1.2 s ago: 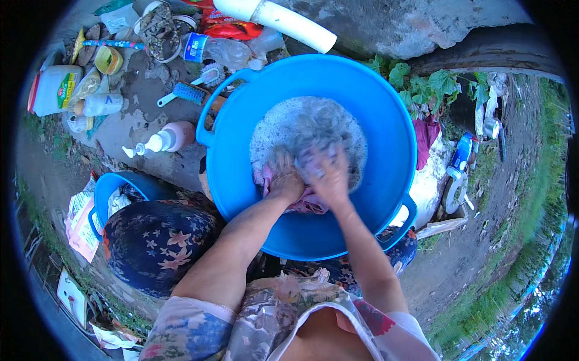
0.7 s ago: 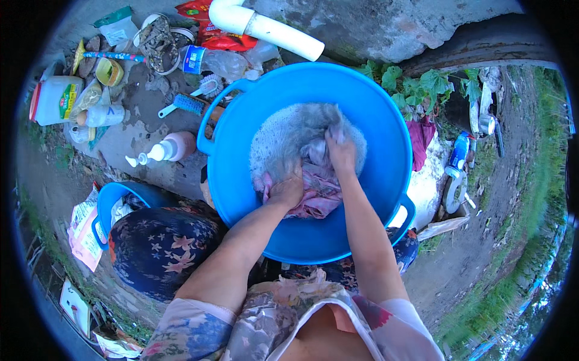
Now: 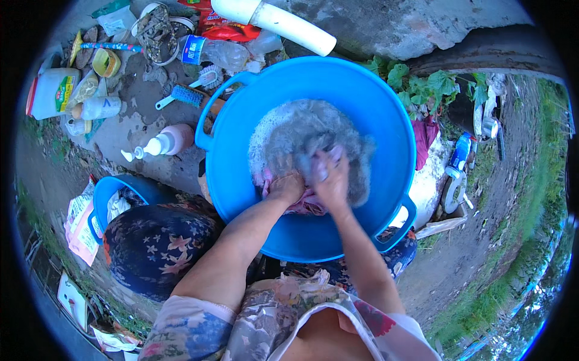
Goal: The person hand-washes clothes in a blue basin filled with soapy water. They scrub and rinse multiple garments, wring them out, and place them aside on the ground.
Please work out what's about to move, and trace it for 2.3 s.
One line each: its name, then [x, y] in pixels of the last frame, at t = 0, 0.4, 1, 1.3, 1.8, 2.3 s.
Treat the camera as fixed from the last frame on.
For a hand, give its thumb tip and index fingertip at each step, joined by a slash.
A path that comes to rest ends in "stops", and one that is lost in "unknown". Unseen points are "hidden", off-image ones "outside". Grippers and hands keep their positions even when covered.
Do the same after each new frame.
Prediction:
pink garment: [306, 185] [316, 177] [321, 178] [305, 177] [312, 182] [319, 175]
left hand: [303, 176]/[296, 156] [307, 171]/[302, 149] [308, 172]/[305, 147] [308, 176]/[296, 150] [306, 180]/[302, 156] [311, 173]/[302, 149]
right hand: [312, 164]/[319, 148] [325, 128]/[334, 123] [319, 132]/[324, 127] [302, 168]/[312, 153] [323, 156]/[329, 148] [330, 132]/[331, 126]

